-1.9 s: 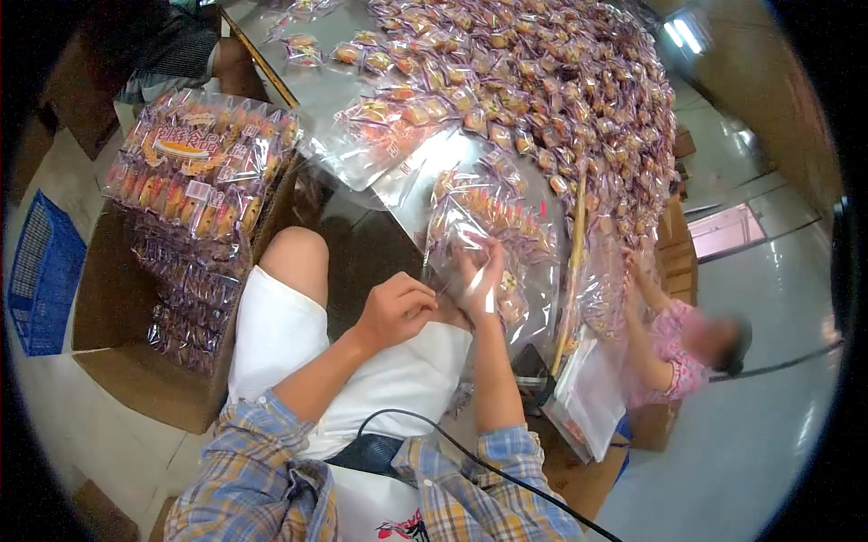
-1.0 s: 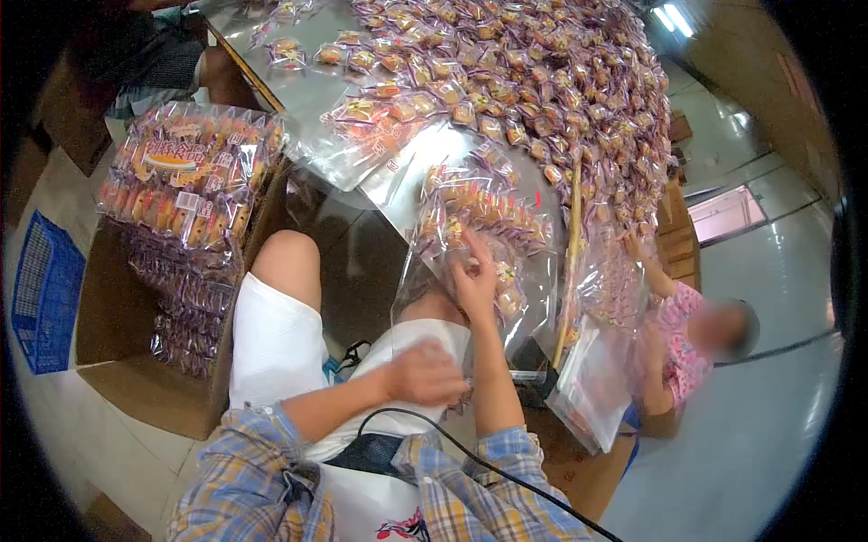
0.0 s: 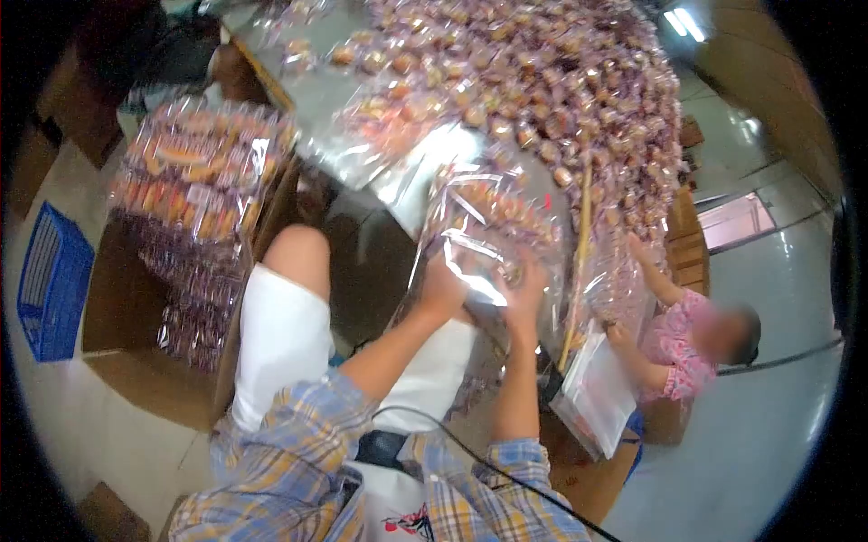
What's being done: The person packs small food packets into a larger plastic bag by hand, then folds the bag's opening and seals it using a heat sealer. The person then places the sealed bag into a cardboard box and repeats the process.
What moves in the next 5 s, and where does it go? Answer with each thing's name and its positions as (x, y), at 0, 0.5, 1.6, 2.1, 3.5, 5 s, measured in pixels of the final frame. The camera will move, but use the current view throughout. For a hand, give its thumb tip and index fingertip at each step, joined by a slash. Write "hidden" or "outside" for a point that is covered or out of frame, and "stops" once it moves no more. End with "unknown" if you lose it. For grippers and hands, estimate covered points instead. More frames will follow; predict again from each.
large clear plastic bag with rows of snack packets: (491, 252) (487, 252) (485, 248) (491, 246) (484, 230) (489, 245)
handful of purple-edged cake packets: (505, 271) (490, 270) (497, 259) (482, 251) (482, 234) hidden
handful of purple-edged cake packets: hidden hidden hidden (524, 172) (498, 154) (498, 270)
left hand: (474, 249)/(465, 223) (463, 253)/(455, 232) (473, 251)/(482, 234) (482, 258)/(496, 238) stops
right hand: (496, 269)/(522, 246) (485, 272)/(507, 238) (508, 256)/(516, 249) (486, 259)/(502, 238) (495, 169)/(504, 141) (509, 260)/(524, 249)

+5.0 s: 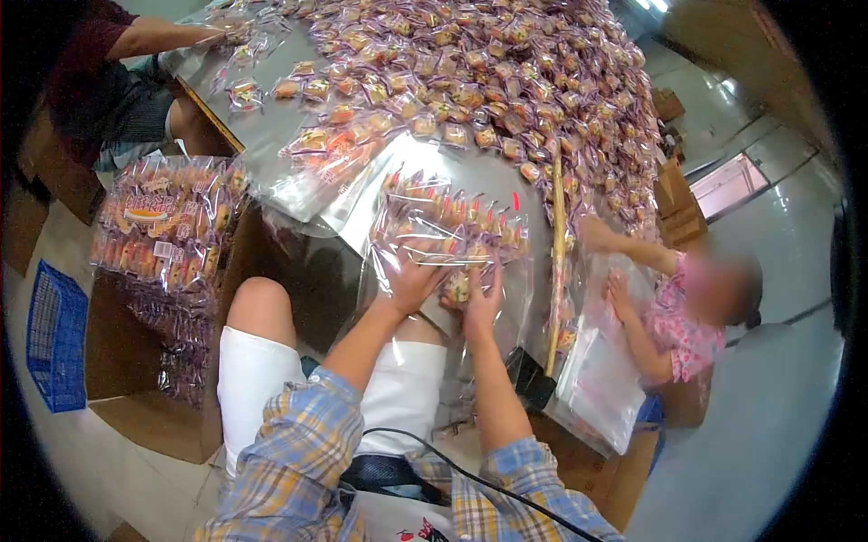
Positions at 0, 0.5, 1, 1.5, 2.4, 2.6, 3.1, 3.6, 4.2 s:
handful of purple-edged cake packets: (464, 282) (471, 279) (465, 285) (489, 295) (484, 269) (475, 264) (475, 262) (480, 267) (472, 259)
left hand: (444, 268)/(450, 252) (450, 266)/(452, 246) (462, 272)/(464, 249) (457, 267)/(460, 250) (450, 290)/(471, 270) (429, 268)/(445, 242) (457, 285)/(468, 254) (471, 283)/(486, 267) (469, 286)/(485, 264)
right hand: (472, 270)/(489, 255) (465, 286)/(489, 270) (454, 290)/(481, 263) (494, 294)/(514, 283) (474, 283)/(498, 267) (467, 286)/(493, 265) (469, 287)/(492, 265) (473, 290)/(489, 267) (462, 361)/(465, 356)

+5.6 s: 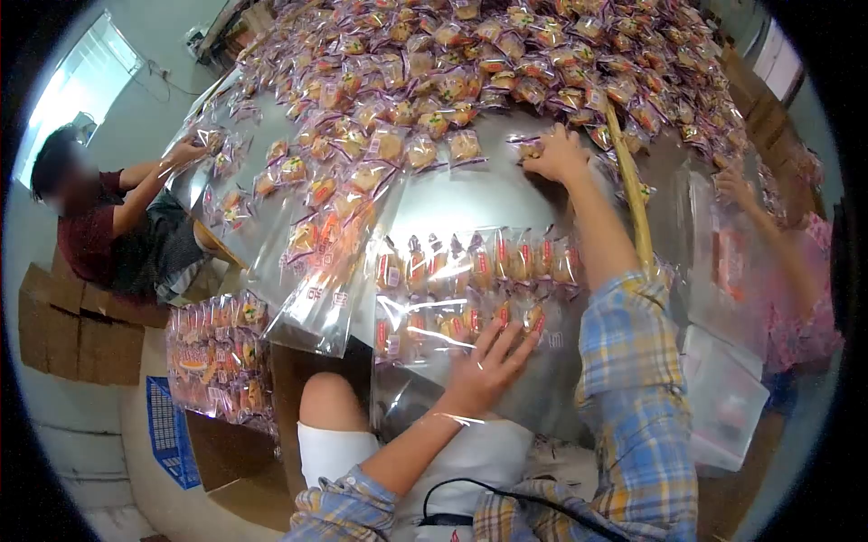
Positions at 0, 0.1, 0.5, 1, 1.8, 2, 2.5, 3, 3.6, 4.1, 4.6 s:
large clear plastic bag with rows of snack packets: (472, 320) (472, 321) (479, 323) (481, 332) (481, 325) (481, 326) (480, 329) (480, 329) (480, 330) (479, 336) (482, 327)
handful of purple-edged cake packets: (534, 146) (542, 156) (627, 266) (529, 441) (512, 445) (538, 433) (544, 388) (536, 387) (559, 378) (551, 376) (561, 363)
left hand: (520, 358)/(532, 334) (517, 357)/(534, 333) (518, 354)/(533, 331) (522, 357)/(530, 335) (522, 354)/(526, 333) (523, 354)/(527, 333) (521, 356)/(530, 333) (525, 358)/(529, 332) (519, 365)/(526, 333) (515, 367)/(527, 333) (521, 358)/(515, 332)
right hand: (526, 167)/(536, 137) (537, 175)/(544, 146) (637, 291)/(643, 252) (499, 468)/(512, 444) (520, 479)/(514, 470) (540, 466)/(535, 451) (527, 407)/(536, 379) (517, 415)/(552, 369) (534, 400)/(573, 387) (515, 398)/(548, 375) (546, 362)/(575, 353)

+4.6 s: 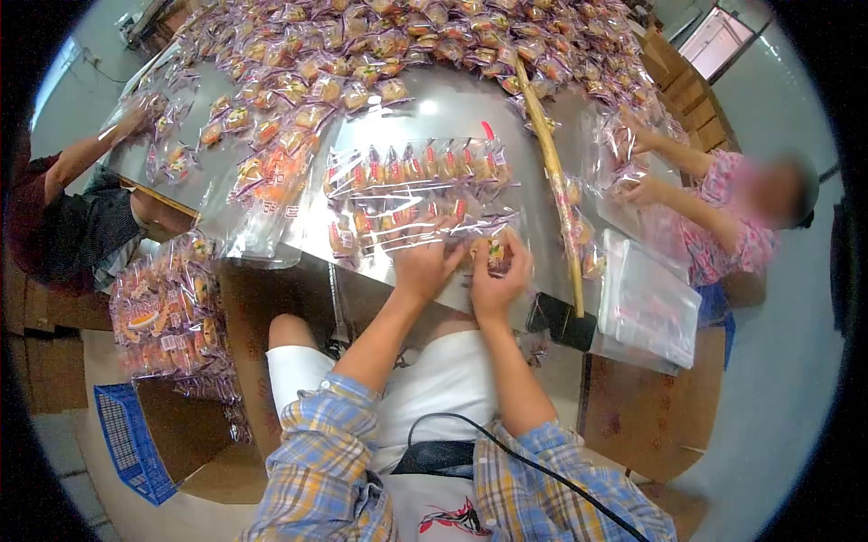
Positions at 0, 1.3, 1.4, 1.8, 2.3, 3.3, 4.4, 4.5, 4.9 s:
handful of purple-edged cake packets: (496, 249) (506, 230) (505, 230) (502, 227) (497, 233) (489, 222) (504, 243) stops
left hand: (460, 244)/(452, 218) (476, 261)/(480, 217) (472, 257)/(478, 217) (472, 240)/(474, 211) (469, 245)/(473, 206) (486, 245)/(491, 206) (478, 242)/(475, 209) (470, 235)/(472, 207) (473, 248)/(483, 214)
right hand: (484, 245)/(507, 235) (484, 254)/(509, 226) (485, 254)/(507, 225) (481, 248)/(507, 225) (484, 259)/(498, 234) (489, 241)/(508, 218) (516, 274)/(530, 253) (521, 274)/(532, 257) (507, 269)/(522, 249)

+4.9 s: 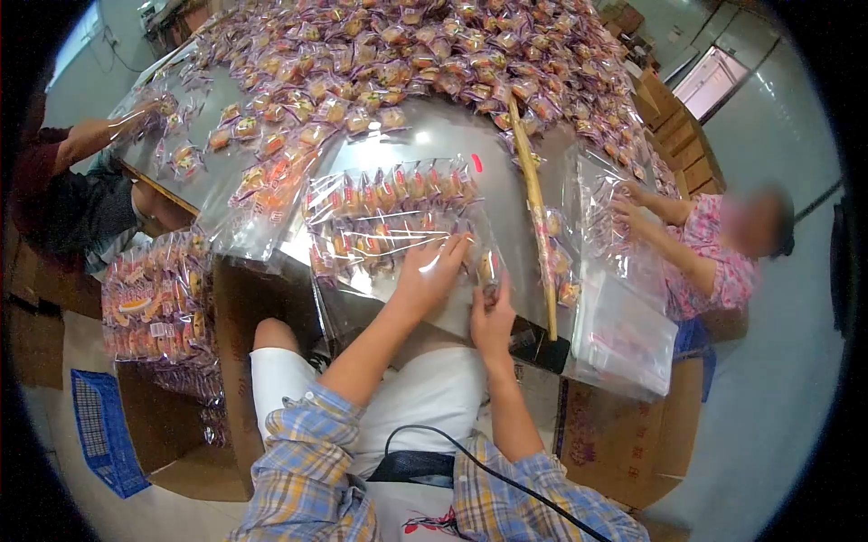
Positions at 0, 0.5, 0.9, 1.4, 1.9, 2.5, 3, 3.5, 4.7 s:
large clear plastic bag with rows of snack packets: (399, 244) (398, 242) (398, 241) (394, 243) (402, 242) (405, 246) (411, 247) (411, 250) (415, 255)
left hand: (453, 268)/(465, 237) (479, 287)/(482, 254) (486, 288)/(488, 253) (481, 282)/(477, 254) (454, 274)/(459, 238) (434, 264)/(438, 235) (477, 293)/(485, 257) (481, 289)/(488, 257) (412, 282)/(414, 251)
right hand: (485, 290)/(499, 272) (483, 297)/(489, 272) (500, 286)/(505, 279) (496, 315)/(497, 313) (503, 316)/(506, 312) (495, 326)/(498, 325) (492, 334)/(496, 330) (489, 340)/(493, 341) (435, 275)/(441, 246)

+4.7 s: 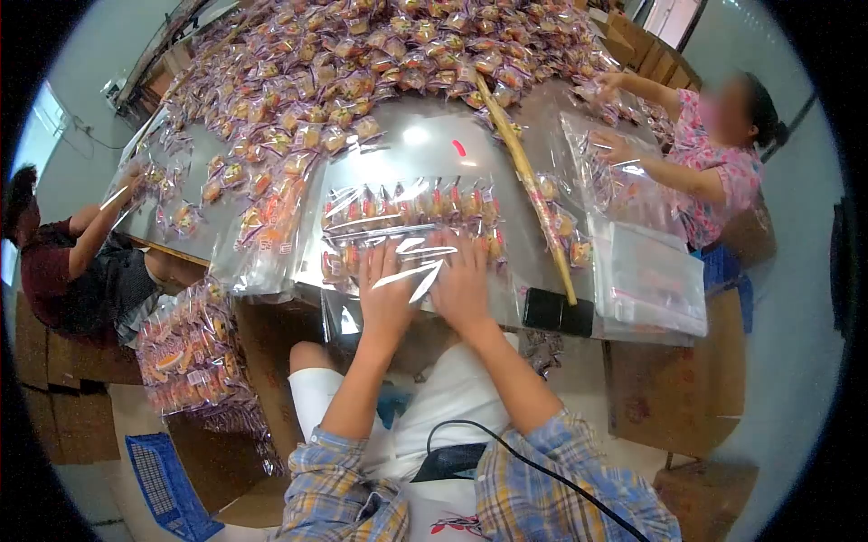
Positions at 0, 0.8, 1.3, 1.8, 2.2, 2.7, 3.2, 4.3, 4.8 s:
left hand: (416, 279)/(411, 249) (413, 274)/(409, 245) (416, 280)/(407, 254) (394, 287)/(391, 278) (371, 293)/(369, 287) (356, 330)/(341, 316) (352, 343)/(347, 325) (332, 399)/(317, 389) (332, 380)/(292, 364)
right hand: (436, 267)/(434, 237) (441, 268)/(435, 237) (435, 306)/(435, 278) (433, 300)/(432, 286) (433, 286)/(430, 272) (368, 287)/(355, 257) (347, 283)/(338, 261) (458, 289)/(471, 263) (461, 261)/(473, 251)

